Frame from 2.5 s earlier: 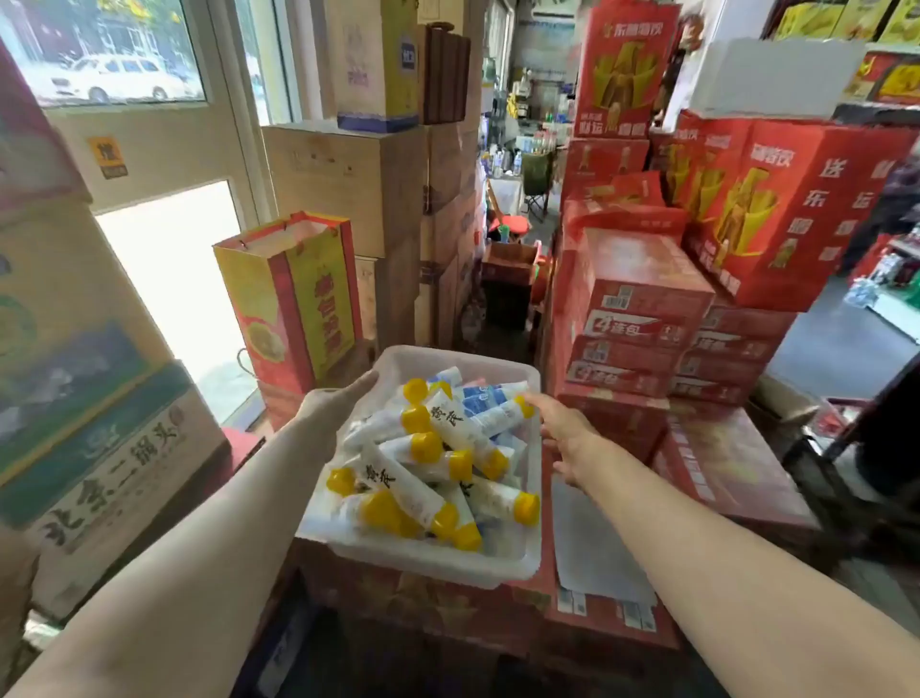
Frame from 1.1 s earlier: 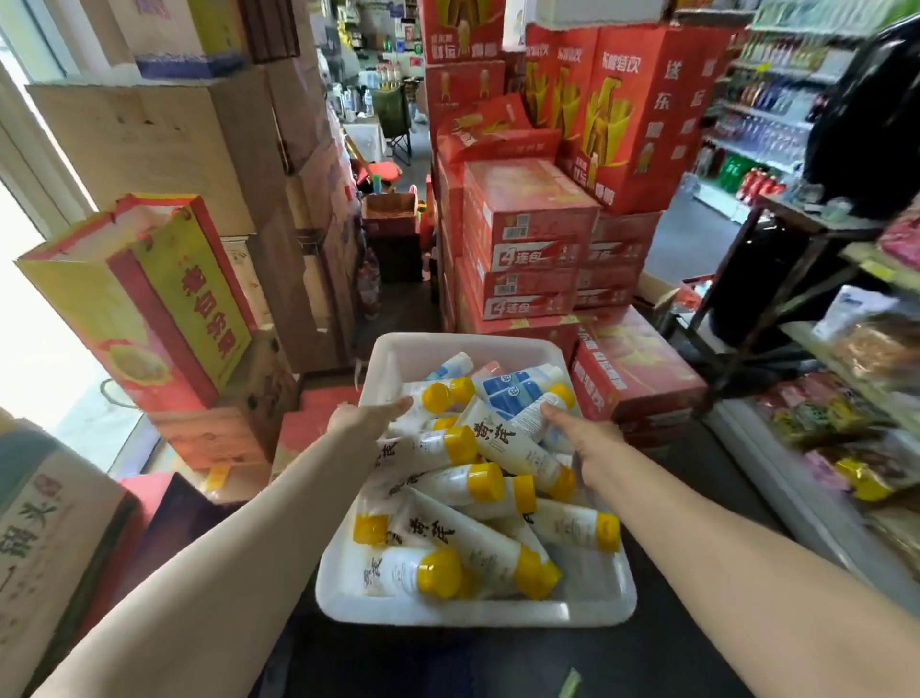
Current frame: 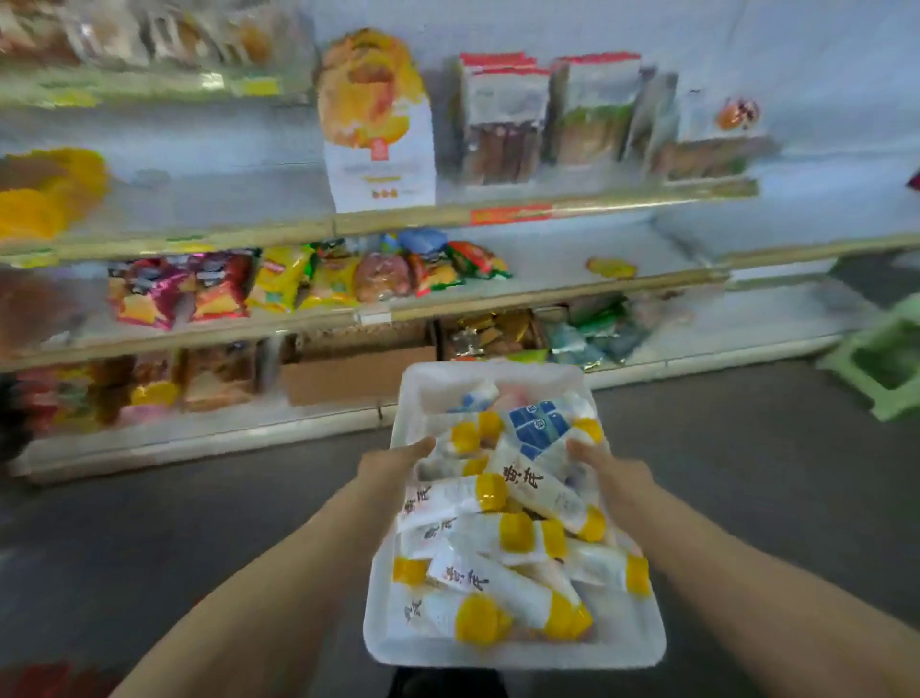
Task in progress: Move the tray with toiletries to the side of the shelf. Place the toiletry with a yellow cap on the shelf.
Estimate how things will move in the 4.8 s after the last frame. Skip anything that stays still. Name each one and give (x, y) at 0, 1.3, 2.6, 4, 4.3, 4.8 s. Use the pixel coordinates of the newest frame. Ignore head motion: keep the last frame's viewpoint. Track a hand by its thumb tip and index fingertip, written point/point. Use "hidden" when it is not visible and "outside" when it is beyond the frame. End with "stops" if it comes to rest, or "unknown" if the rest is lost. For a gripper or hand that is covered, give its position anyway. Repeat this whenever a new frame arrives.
white plastic tray of toiletries: (510, 515) (886, 389) outside outside stops
white tube with yellow cap: (543, 492) (543, 492) (543, 492) (543, 492) outside outside
white tube with yellow cap: (451, 498) (451, 498) (451, 498) (451, 498) outside outside
left hand: (442, 437)/(407, 464) (895, 301)/(852, 311) outside outside outside outside
right hand: (564, 445)/(592, 468) outside outside outside outside outside

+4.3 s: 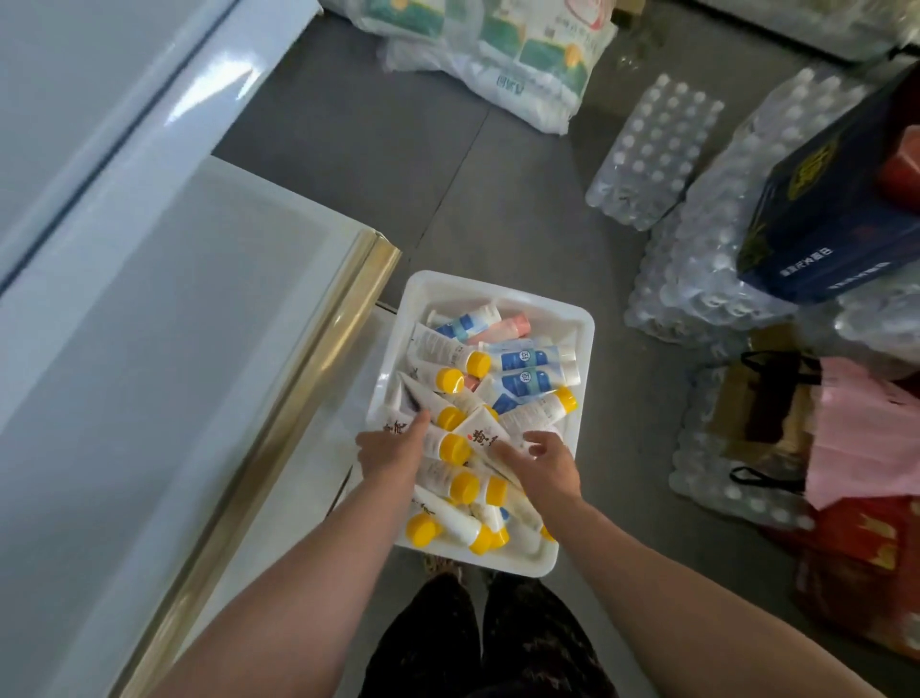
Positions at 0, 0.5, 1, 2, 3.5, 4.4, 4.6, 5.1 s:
white tube with yellow cap: (490, 439) (491, 431) (519, 365) hidden hidden hidden hidden hidden
white tube with yellow cap: (428, 439) (423, 441) (435, 353) hidden hidden hidden hidden hidden
left hand: (431, 410)/(382, 441) (455, 406)/(401, 439) (455, 341)/(454, 346) outside unknown
right hand: (495, 439)/(523, 437) (486, 449)/(512, 440) (508, 352)/(516, 350) (6, 569)/(197, 375) unknown

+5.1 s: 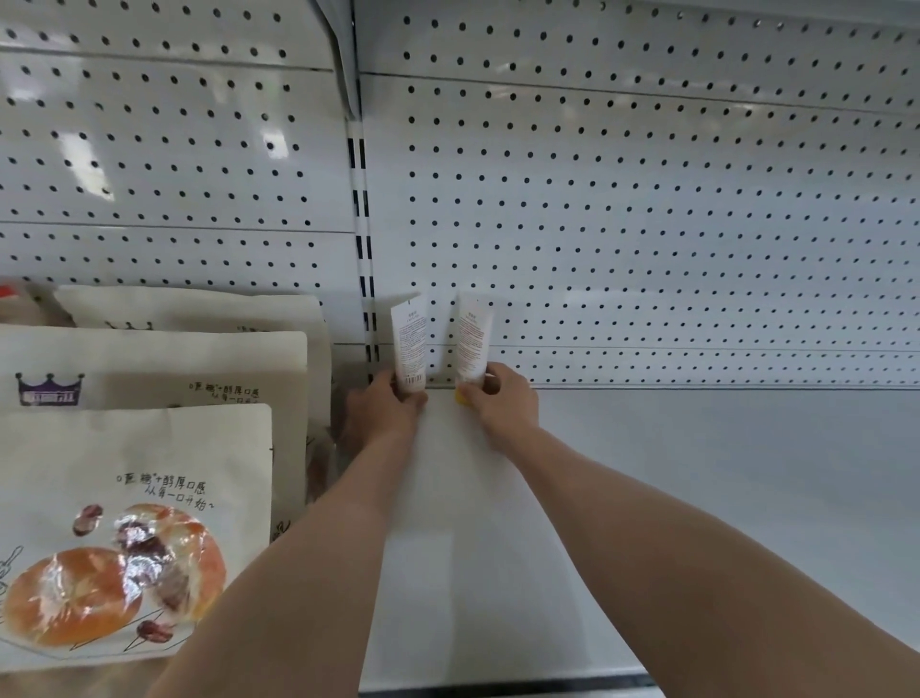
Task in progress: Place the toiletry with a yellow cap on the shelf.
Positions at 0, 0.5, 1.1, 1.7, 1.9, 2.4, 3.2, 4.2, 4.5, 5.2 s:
left hand: (425, 392)/(404, 377) (429, 391)/(385, 370) (600, 377)/(555, 381) outside outside outside outside outside outside outside
right hand: (461, 387)/(471, 372) (460, 388)/(491, 366) (686, 382)/(681, 398) outside outside outside outside outside outside outside

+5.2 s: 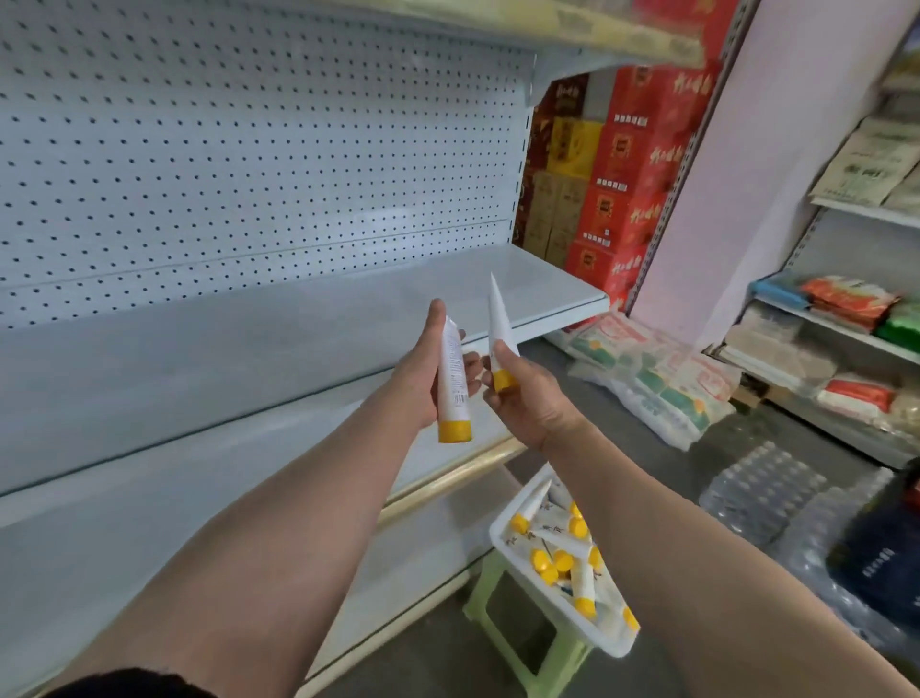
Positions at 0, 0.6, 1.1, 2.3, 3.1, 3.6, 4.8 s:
white tube with yellow cap: (453, 381) (119, 333) outside outside outside outside hidden
white tube with yellow cap: (500, 334) (222, 278) (55, 309) outside outside outside hidden
left hand: (440, 299)/(471, 338) (129, 251)/(145, 294) outside outside outside outside (496, 399)/(486, 411)
right hand: (491, 346)/(484, 355) (198, 289)/(196, 295) (14, 338)/(39, 330) outside outside outside (546, 392)/(549, 410)

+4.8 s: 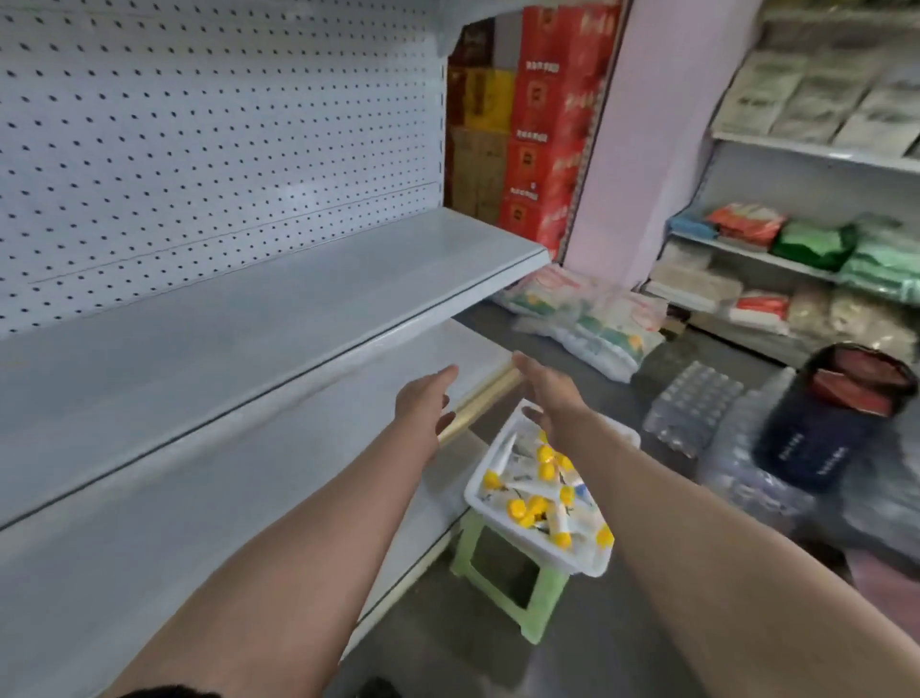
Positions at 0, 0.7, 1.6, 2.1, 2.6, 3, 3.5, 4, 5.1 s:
white tube with yellow cap: (535, 488) (535, 488) (537, 476) (581, 447) (580, 449) (585, 429) (598, 359) (559, 319) outside
white tube with yellow cap: hidden (529, 467) (529, 467) (529, 468) (525, 479) (532, 459) (543, 359) (480, 311) outside
left hand: (460, 368)/(451, 380) (525, 421)/(522, 431) (510, 439)/(513, 453) (550, 451)/(522, 468) (552, 461)/(513, 474) (551, 445)/(541, 461) (543, 369)/(552, 374) (510, 329)/(502, 324) outside
right hand: (508, 352)/(512, 369) (568, 425)/(572, 440) (552, 468)/(558, 483) (586, 456)/(580, 462) (575, 456)/(572, 464) (580, 441)/(577, 445) (575, 375)/(583, 380) (545, 337)/(540, 347) outside

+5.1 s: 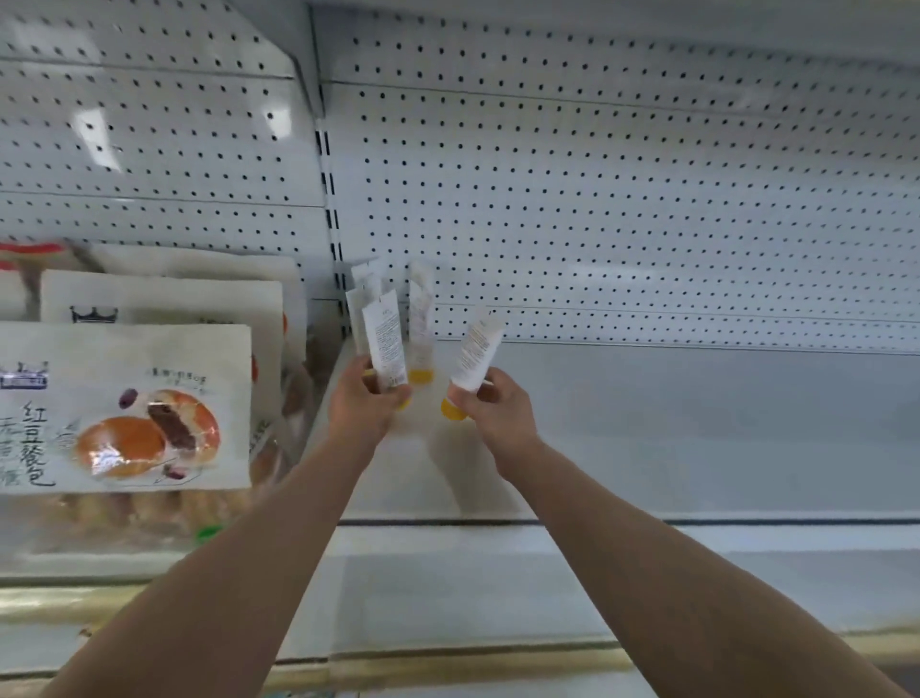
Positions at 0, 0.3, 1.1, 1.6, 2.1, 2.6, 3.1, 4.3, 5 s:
white tube with yellow cap: (473, 363) (431, 362) (423, 370) (424, 369) (432, 376) hidden hidden hidden hidden
white tube with yellow cap: (385, 347) (370, 352) (374, 367) (375, 366) (349, 355) (349, 355) hidden hidden hidden
left hand: (410, 392)/(387, 362) (381, 390)/(359, 367) (375, 406)/(357, 379) (376, 408)/(347, 373) (466, 431)/(426, 425) outside outside outside outside
right hand: (451, 393)/(462, 377) (419, 393)/(434, 371) (415, 403)/(434, 382) (409, 405)/(435, 379) (542, 424)/(555, 413) outside outside outside outside

